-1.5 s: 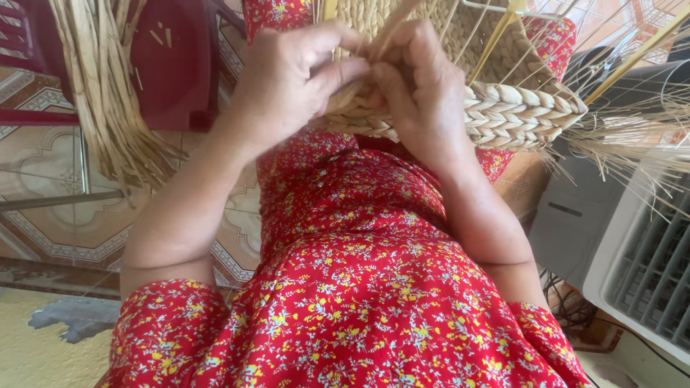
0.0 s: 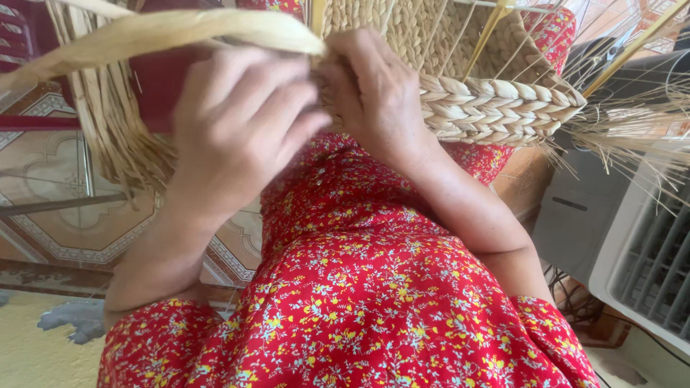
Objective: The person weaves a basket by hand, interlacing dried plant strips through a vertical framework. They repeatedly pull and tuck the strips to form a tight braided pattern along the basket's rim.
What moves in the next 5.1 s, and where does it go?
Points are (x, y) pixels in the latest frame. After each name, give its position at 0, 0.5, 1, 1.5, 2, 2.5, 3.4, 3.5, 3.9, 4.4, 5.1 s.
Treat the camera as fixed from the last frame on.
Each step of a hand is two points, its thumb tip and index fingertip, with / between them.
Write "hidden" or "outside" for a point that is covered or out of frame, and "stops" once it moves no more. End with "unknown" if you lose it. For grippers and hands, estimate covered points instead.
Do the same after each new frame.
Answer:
woven basket with upright frame: (453, 67) (439, 67) (441, 56) (432, 54) (431, 59) (433, 61) (434, 68) (438, 67) (538, 75) (399, 48) (391, 81)
long wide dried plant strip: (167, 32) (325, 12) (301, 1) outside (223, 39) (172, 23) (277, 67) (287, 71) (340, 30) (430, 151) (428, 165)
short narrow dried plant strip: hidden (303, 105) (291, 114) (289, 111) (268, 123) (252, 137) (299, 66) (281, 46) (432, 54) (582, 63) (508, 97)
left hand: (318, 106)/(298, 84) (313, 35)/(305, 1) (300, 17)/(309, 6) (253, 19)/(264, 13) outside (275, 45)/(280, 43) (305, 59)/(293, 50) (308, 60)/(294, 50) outside outside (214, 80)/(190, 50)
right hand: (328, 62)/(337, 50) (343, 54)/(345, 41) (327, 62)/(326, 51) (339, 67)/(335, 27) (335, 69)/(333, 44) (336, 65)/(337, 50) (332, 72)/(335, 60) (316, 71)/(329, 59) (488, 28)/(505, 27) (605, 89)/(620, 86) (546, 126)/(553, 110)

